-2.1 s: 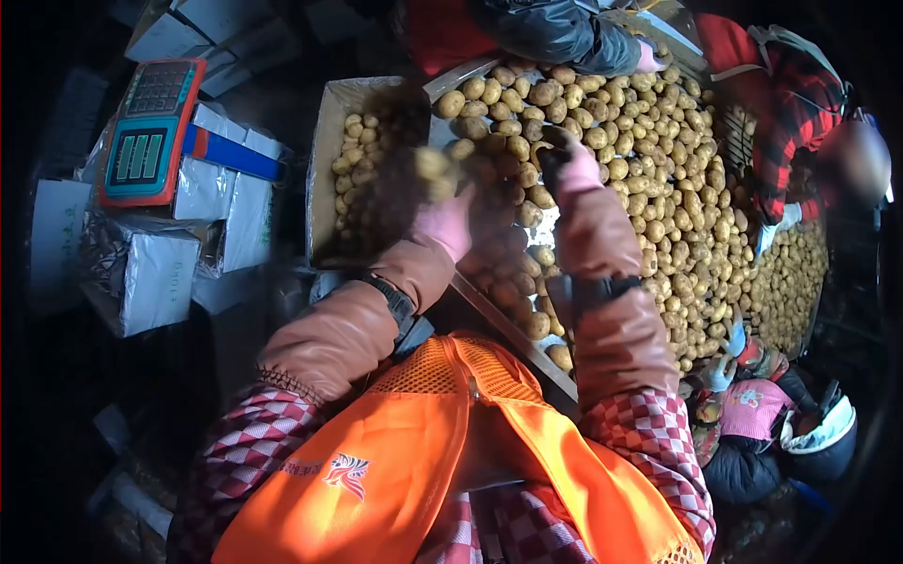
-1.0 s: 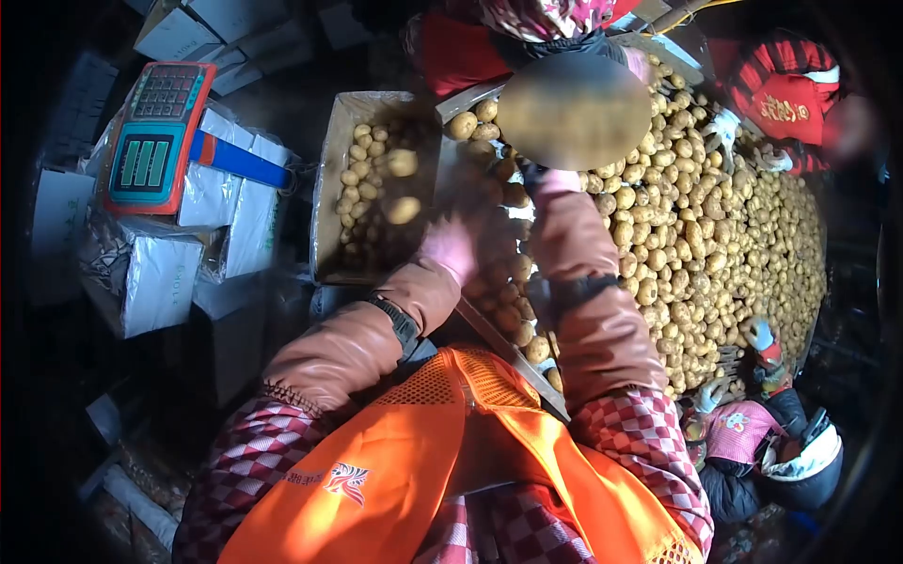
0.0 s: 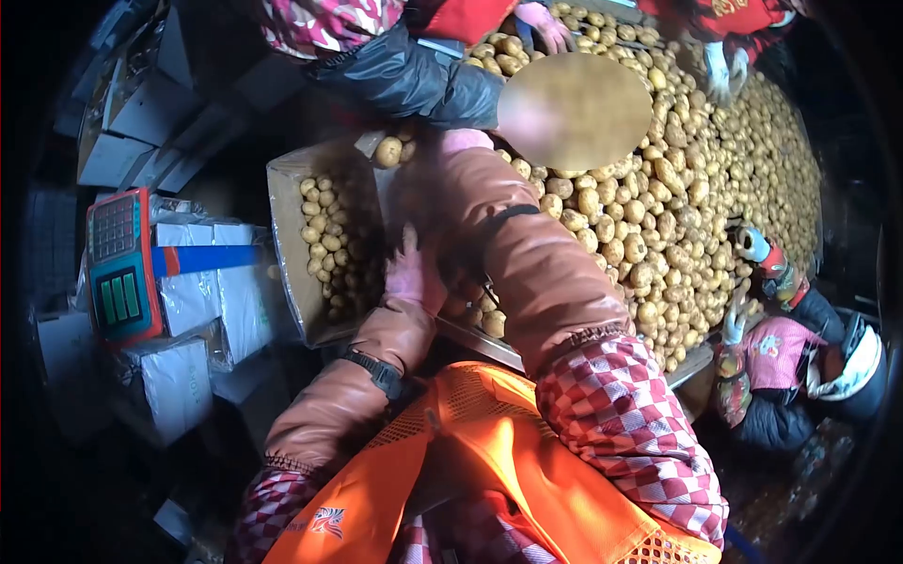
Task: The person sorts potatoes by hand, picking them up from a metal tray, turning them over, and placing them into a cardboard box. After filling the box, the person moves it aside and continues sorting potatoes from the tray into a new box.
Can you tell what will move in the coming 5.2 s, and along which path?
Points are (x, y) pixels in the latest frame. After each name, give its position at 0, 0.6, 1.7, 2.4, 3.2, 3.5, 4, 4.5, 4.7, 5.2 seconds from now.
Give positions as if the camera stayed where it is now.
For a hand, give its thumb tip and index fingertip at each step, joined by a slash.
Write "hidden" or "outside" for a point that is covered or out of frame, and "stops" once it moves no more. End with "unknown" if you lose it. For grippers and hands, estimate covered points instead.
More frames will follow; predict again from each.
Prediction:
left hand: (449, 270)/(437, 226) (427, 271)/(432, 227) (452, 255)/(436, 221) (444, 260)/(427, 230) (452, 249)/(435, 221) (432, 271)/(428, 237) (453, 253)/(443, 223) (439, 248)/(431, 220) (436, 252)/(427, 221) (433, 258)/(434, 219)
right hand: (431, 134)/(435, 116) (447, 151)/(446, 120) (625, 240)/(625, 246) (620, 233)/(624, 227) (627, 262)/(633, 239) (632, 269)/(640, 242) (619, 277)/(629, 255) (598, 266)/(600, 244) (584, 279)/(586, 254) (483, 233)/(483, 212)

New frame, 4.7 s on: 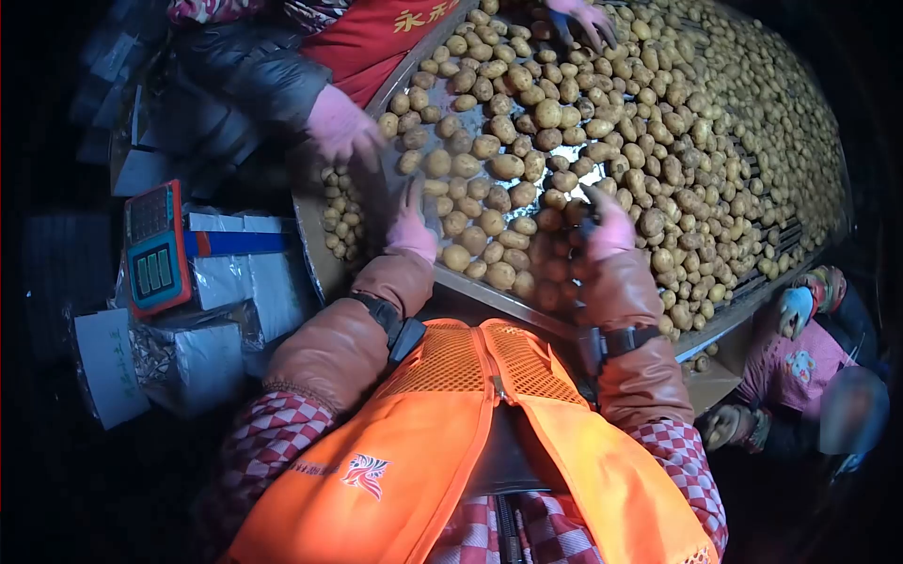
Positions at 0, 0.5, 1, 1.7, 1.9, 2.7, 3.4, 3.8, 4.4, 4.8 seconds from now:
left hand: (433, 205)/(423, 177) (433, 213)/(428, 175) (441, 212)/(438, 178) (537, 230)/(531, 219) (538, 223)/(533, 213) (592, 258)/(607, 249) (643, 255)/(663, 247) (655, 303)/(671, 301) (641, 296)/(656, 285) (665, 267)/(671, 254)
right hand: (580, 218)/(580, 193) (477, 185)/(477, 167) (565, 268)/(572, 253) (644, 331)/(663, 320) (646, 330)/(664, 321) (639, 335)/(662, 319) (636, 340)/(662, 322) (636, 336)/(667, 322) (682, 279)/(682, 270) (684, 277)/(687, 267)

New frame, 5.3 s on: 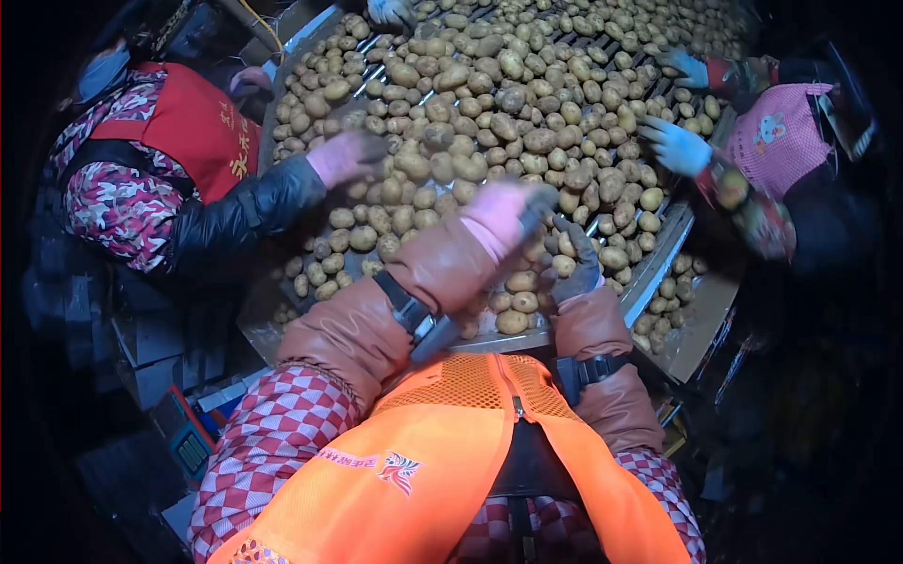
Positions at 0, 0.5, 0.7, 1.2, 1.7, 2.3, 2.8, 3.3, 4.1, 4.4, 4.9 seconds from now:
handful of small potatoes: (562, 265) (570, 292) (571, 289) (584, 274) (475, 231) (482, 211) (465, 218) (282, 303) hidden hidden hidden
oblong potato: hidden hidden hidden hidden hidden hidden hidden hidden hidden (558, 82) (592, 164)
left hand: (547, 209)/(548, 200) (562, 179)/(569, 151) (569, 195)/(591, 178) (474, 161)/(469, 130) (469, 191)/(499, 212) (457, 168)/(510, 186) (435, 178)/(490, 188) (250, 289)/(277, 269) (477, 105)/(464, 89) (499, 202)/(501, 184) (515, 229)/(520, 211)
right hand: (575, 229)/(555, 220) (578, 259)/(562, 247) (574, 257)/(557, 246) (605, 233)/(580, 218) (570, 168)/(566, 149) (525, 191)/(525, 167) (500, 172)/(496, 139) (536, 204)/(534, 186) (559, 89)/(556, 66) (551, 84)/(561, 71) (581, 175)/(606, 142)

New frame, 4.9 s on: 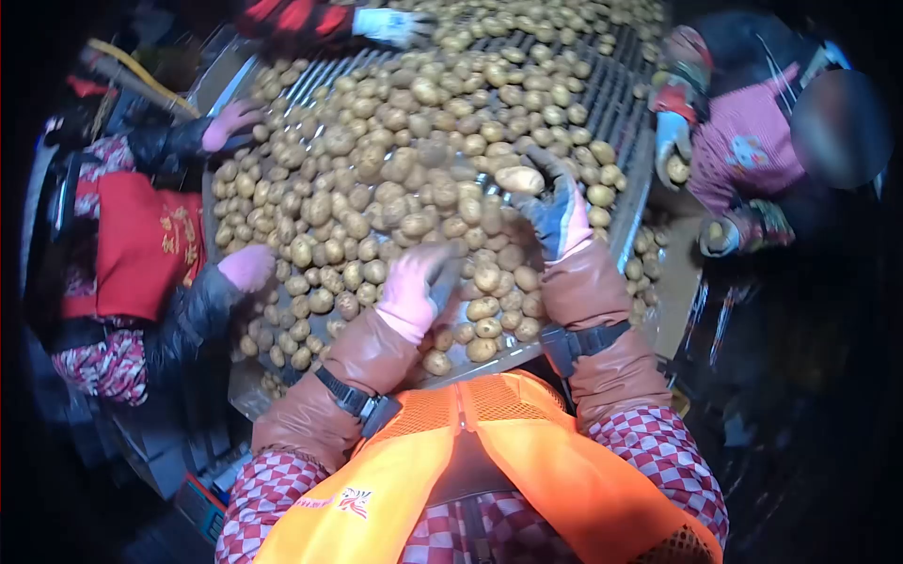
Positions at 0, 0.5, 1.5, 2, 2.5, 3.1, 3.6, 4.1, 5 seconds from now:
oblong potato: (519, 179) (676, 384) hidden hidden hidden hidden hidden hidden hidden
round pale potato: hidden hidden hidden (500, 271) (647, 358) (627, 383) (720, 346) hidden hidden
left hand: (456, 265)/(457, 246) (469, 315)/(475, 278) (351, 147)/(338, 121) (483, 276)/(490, 235) (466, 307)/(473, 268) (457, 301)/(468, 261) (458, 302)/(469, 264) (509, 318)/(524, 288) (397, 305)/(391, 273)
right hand: (510, 194)/(529, 151) (692, 389)/(672, 379) (494, 268)/(484, 253) (482, 275)/(481, 245) (670, 351)/(657, 334) (648, 376)/(635, 365) (725, 358)/(715, 340) (598, 296)/(592, 282) (526, 290)/(527, 273)

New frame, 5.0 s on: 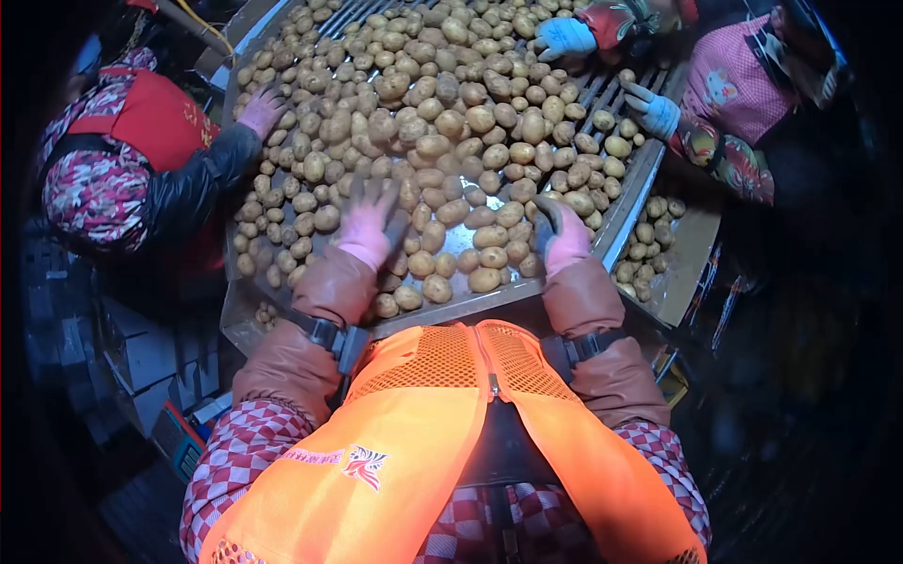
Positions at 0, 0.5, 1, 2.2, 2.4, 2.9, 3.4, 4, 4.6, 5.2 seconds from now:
handful of small potatoes: hidden hidden (532, 193) (520, 217) (515, 207) (505, 202) (481, 223) hidden hidden hidden
left hand: (401, 218)/(401, 184) (420, 202)/(408, 166) (497, 205)/(504, 172) (466, 137)/(476, 110) (459, 105)/(464, 83) (407, 103)/(397, 92) (409, 222)/(398, 195) (376, 304)/(365, 286) (306, 329)/(288, 306) (316, 363)/(314, 343)
right hand: (537, 214)/(538, 197) (488, 175)/(494, 161) (550, 184)/(530, 175) (513, 183)/(496, 197) (508, 172)/(491, 172) (513, 176)/(491, 170) (458, 248)/(445, 217) (325, 293)/(301, 264) (387, 274)/(400, 244) (391, 278)/(393, 253)

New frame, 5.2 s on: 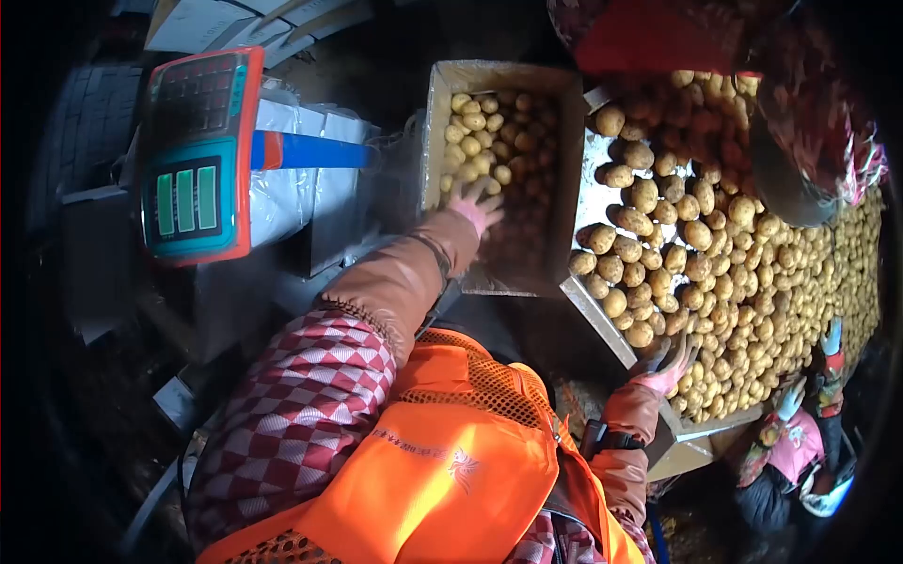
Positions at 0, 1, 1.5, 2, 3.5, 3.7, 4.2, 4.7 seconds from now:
left hand: (481, 231)/(500, 212) (499, 153)/(486, 118) (509, 149)/(508, 137) (524, 154)/(528, 138) (486, 239)/(475, 236) (511, 257)/(516, 242) (495, 238)/(502, 207) (598, 236)/(600, 214)

